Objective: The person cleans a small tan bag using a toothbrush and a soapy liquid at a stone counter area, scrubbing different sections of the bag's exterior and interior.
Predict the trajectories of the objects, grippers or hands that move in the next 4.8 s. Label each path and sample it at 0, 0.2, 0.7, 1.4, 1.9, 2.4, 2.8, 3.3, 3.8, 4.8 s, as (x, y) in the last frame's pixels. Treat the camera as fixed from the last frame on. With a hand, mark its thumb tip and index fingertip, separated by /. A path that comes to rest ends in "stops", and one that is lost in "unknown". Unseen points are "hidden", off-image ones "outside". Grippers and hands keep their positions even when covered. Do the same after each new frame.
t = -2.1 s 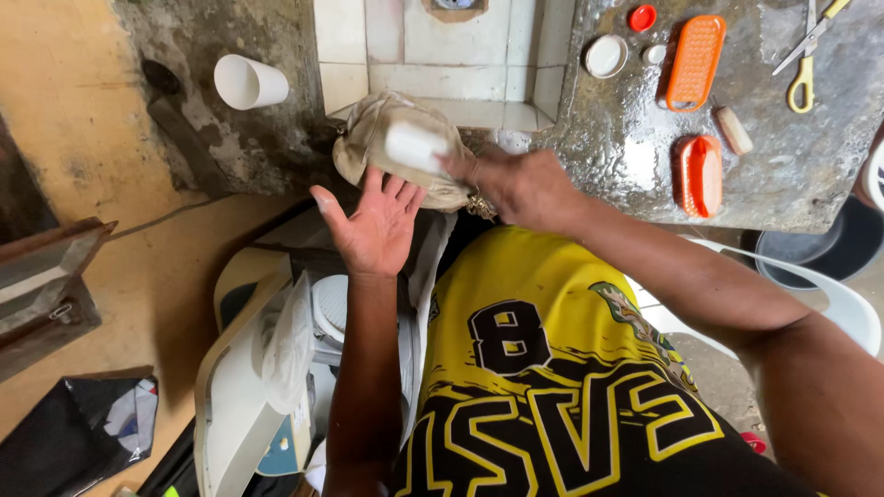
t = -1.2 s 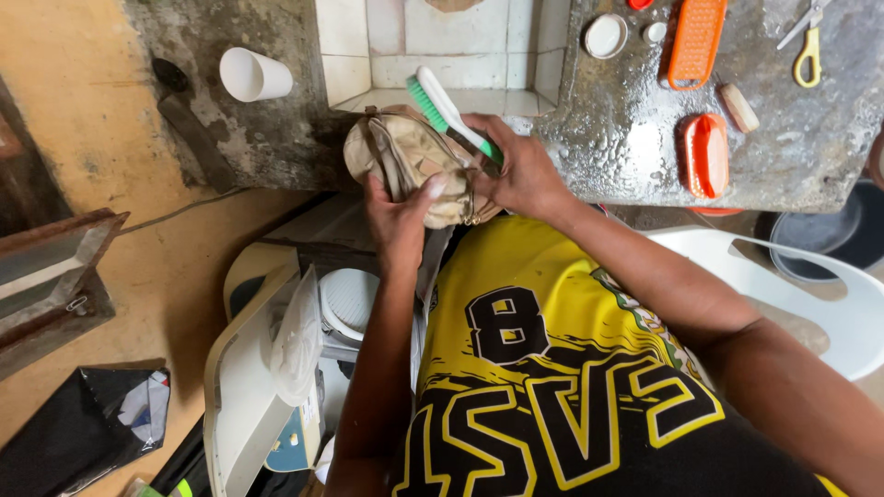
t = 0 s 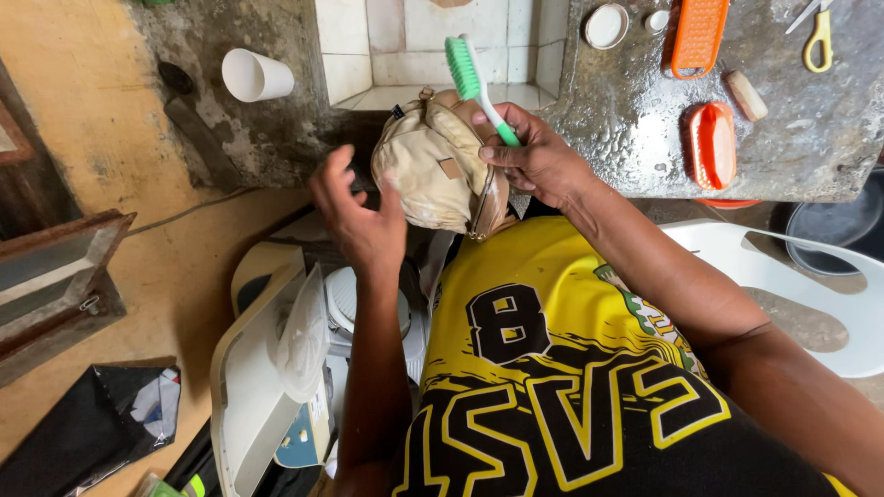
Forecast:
small tan bag: (439, 166) (448, 159) (442, 173) (417, 162) (462, 141) (461, 136) (429, 213) (455, 230) (473, 184) (476, 186)
green and white brush: (482, 97) (493, 86) (495, 116) (483, 99) (533, 81) (582, 94) (414, 108) (507, 143) (488, 106) (535, 148)
left hand: (403, 177)/(360, 150) (439, 194)/(420, 159) (404, 183)/(382, 153) (363, 159)/(369, 154) (436, 117)/(432, 128) (407, 122)/(416, 130) (432, 164)/(421, 156) (427, 189)/(421, 172) (449, 135)/(431, 127) (474, 166)/(423, 118)
right hand: (482, 155)/(476, 124) (488, 150)/(487, 118) (485, 178)/(489, 150) (479, 156)/(473, 143) (513, 129)/(515, 116) (590, 132)/(578, 127) (442, 190)/(455, 144) (493, 188)/(495, 186) (494, 137)/(511, 127) (560, 158)/(527, 130)

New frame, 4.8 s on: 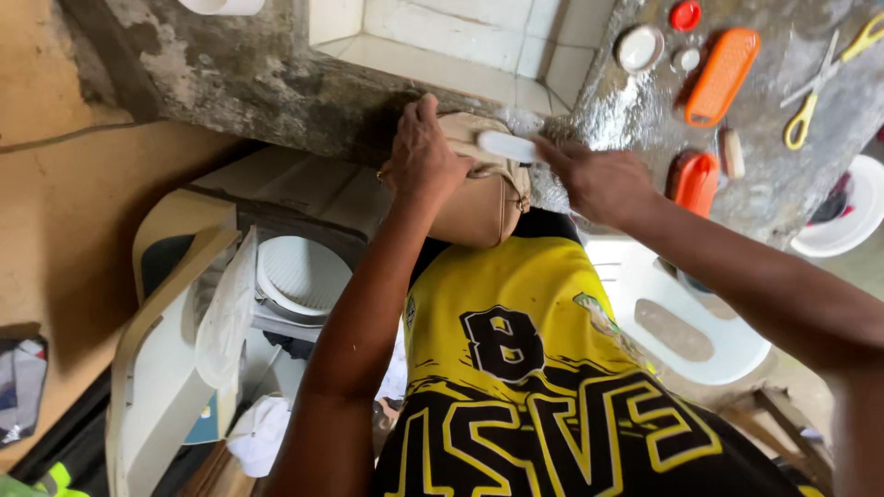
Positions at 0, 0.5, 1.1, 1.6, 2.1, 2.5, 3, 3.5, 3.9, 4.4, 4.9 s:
small tan bag: (472, 179) (470, 175) (469, 186) (468, 180) (475, 169) (475, 175) (481, 172) (473, 170) (461, 173) (473, 174) (488, 164)
green and white brush: (532, 150) (528, 140) (463, 100) (479, 132) (482, 62) (591, 128) (602, 115) stops
small clear plastic bottle: hidden hidden hidden hidden hidden hidden hidden hidden (694, 41) (562, 139) (556, 133)
left hand: (472, 157)/(429, 91) (469, 148)/(427, 106) (464, 148)/(425, 106) (470, 141)/(424, 103) (477, 134)/(436, 105) (468, 135)/(446, 119) (470, 124)/(451, 117) (468, 121)/(445, 123) (450, 121)/(427, 115) (461, 121)/(438, 111) (471, 108)/(445, 96)
right hand: (567, 172)/(537, 134) (551, 163)/(517, 124) (494, 139)/(469, 85) (510, 156)/(471, 126) (498, 109)/(484, 56) (606, 154)/(617, 115) outside outside (654, 62)/(685, 17) (546, 157)/(528, 117) (557, 154)/(524, 114)

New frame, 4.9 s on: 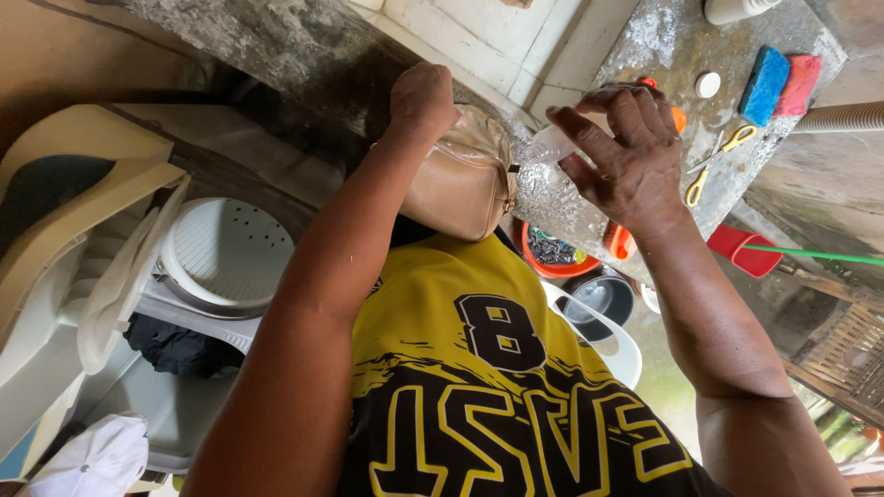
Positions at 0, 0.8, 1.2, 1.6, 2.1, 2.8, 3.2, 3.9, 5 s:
small tan bag: (459, 173) (461, 175) (459, 175) (459, 170) (457, 158) (454, 155) (447, 156) (435, 163) (435, 178)
green and white brush: (572, 151) (572, 151) (572, 151) (572, 151) (572, 151) (572, 151) (565, 128) hidden (449, 108)
small clear plastic bottle: (569, 138) (570, 141) (569, 145) (594, 147) (804, 78) (783, 46) (771, 28) stops
left hand: (456, 117)/(435, 98) (460, 118)/(429, 100) (457, 117)/(425, 103) (459, 113)/(438, 100) (462, 110)/(442, 91) (459, 107)/(434, 90) (449, 104)/(426, 91) (428, 103)/(414, 93) (400, 93)/(390, 96)
right hand: (563, 158)/(554, 110) (568, 164)/(557, 117) (573, 162)/(561, 119) (566, 154)/(578, 118) (795, 69)/(824, 59) (776, 37)/(789, 39) (576, 147)/(580, 107) outside (467, 132)/(443, 98)

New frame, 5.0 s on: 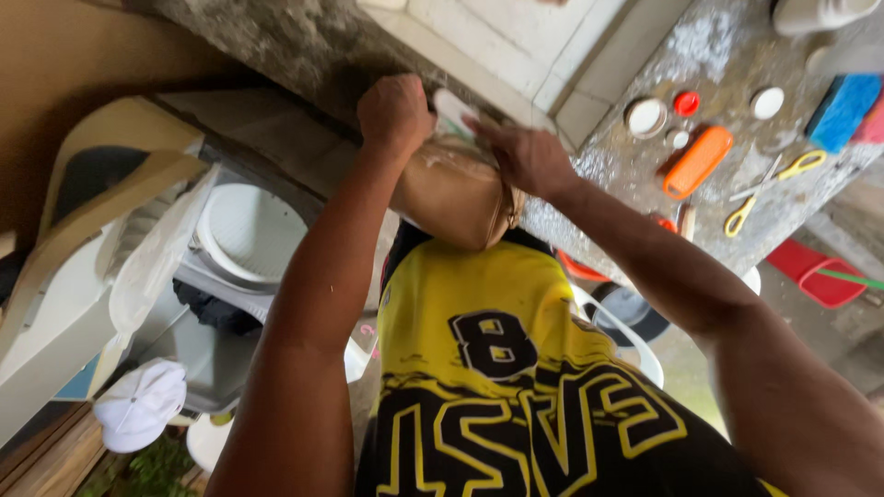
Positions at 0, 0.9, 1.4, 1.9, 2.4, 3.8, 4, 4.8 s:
small tan bag: (456, 191) (455, 172) (451, 180) (444, 174) (447, 173) (443, 175) (440, 178) (436, 180)
green and white brush: (472, 123) (484, 122) (522, 154) (534, 160) (518, 139) (454, 112) (526, 158) (482, 127)
left hand: (425, 103)/(415, 107) (422, 94)/(411, 91) (421, 93)/(409, 87) (423, 107)/(401, 100) (407, 96)/(399, 94) (409, 110)/(404, 105) stops
right hand: (490, 147)/(466, 113) (505, 149)/(474, 126) (548, 167)/(516, 149) (552, 182)/(523, 154) (535, 164)/(509, 134) (476, 139)/(456, 109) (544, 182)/(516, 157) (509, 160)/(477, 122)

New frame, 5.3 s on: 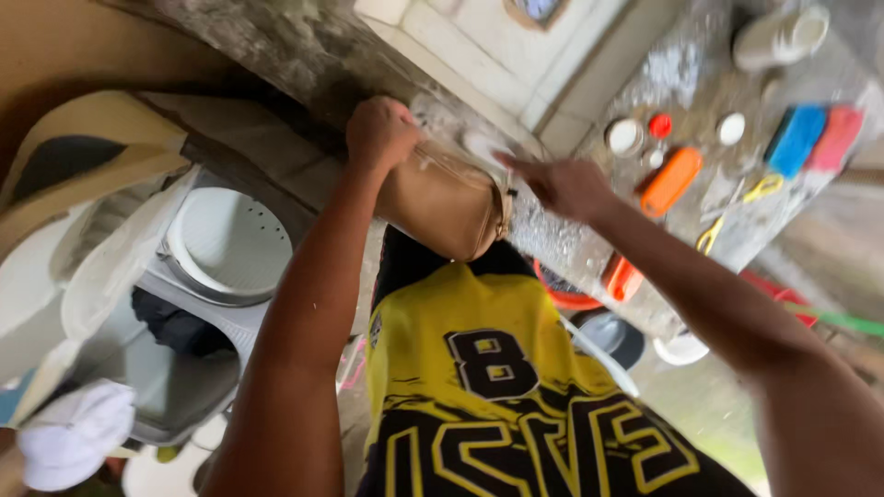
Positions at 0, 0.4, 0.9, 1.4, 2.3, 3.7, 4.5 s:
small tan bag: (445, 196) (443, 195) (443, 191) (441, 192) (443, 188) (434, 183) (456, 236)
green and white brush: (500, 157) (462, 137) (483, 135) (521, 158) (487, 150) (459, 88) (510, 137)
left hand: (419, 124)/(413, 125) (420, 133)/(408, 129) (417, 134)/(407, 132) (412, 129)/(405, 129) (407, 126)/(402, 124) (406, 125)/(394, 122) (411, 222)/(414, 203)
right hand: (531, 182)/(499, 146) (497, 168)/(465, 137) (505, 168)/(477, 135) (537, 180)/(505, 149) (503, 172)/(475, 141) (464, 123)/(463, 70) (502, 219)/(513, 133)

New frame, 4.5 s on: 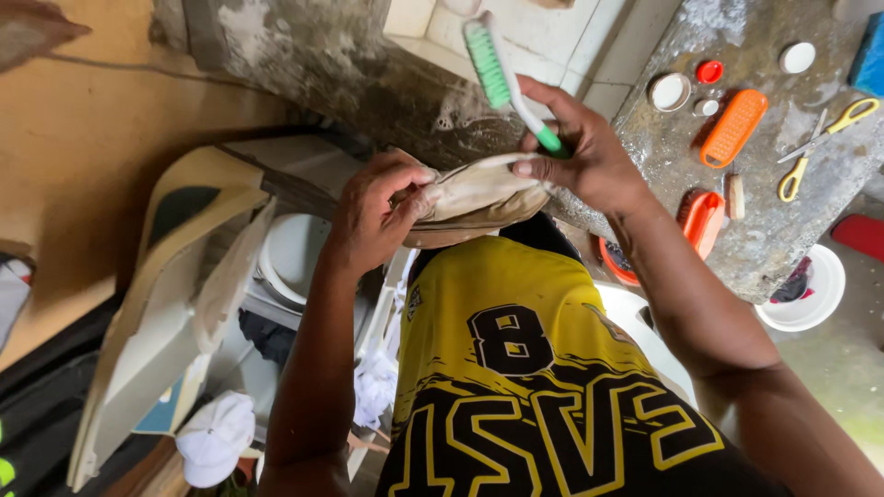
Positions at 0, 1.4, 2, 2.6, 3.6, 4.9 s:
small tan bag: (472, 197) (494, 135) (485, 125) (506, 134) (506, 82) (480, 82)
green and white brush: (514, 90) (597, 48) (559, 56) (565, 60) (500, 67) (517, 41)
left hand: (426, 190)/(426, 170) (439, 81)/(442, 80) (455, 134)/(455, 141) (492, 108)/(482, 110) (437, 47)/(459, 52) outside
right hand: (517, 175)/(517, 86) (557, 120)/(596, 46) (519, 125)/(552, 64) (547, 123)/(566, 73) (504, 154)/(518, 83) (554, 107)/(541, 49)

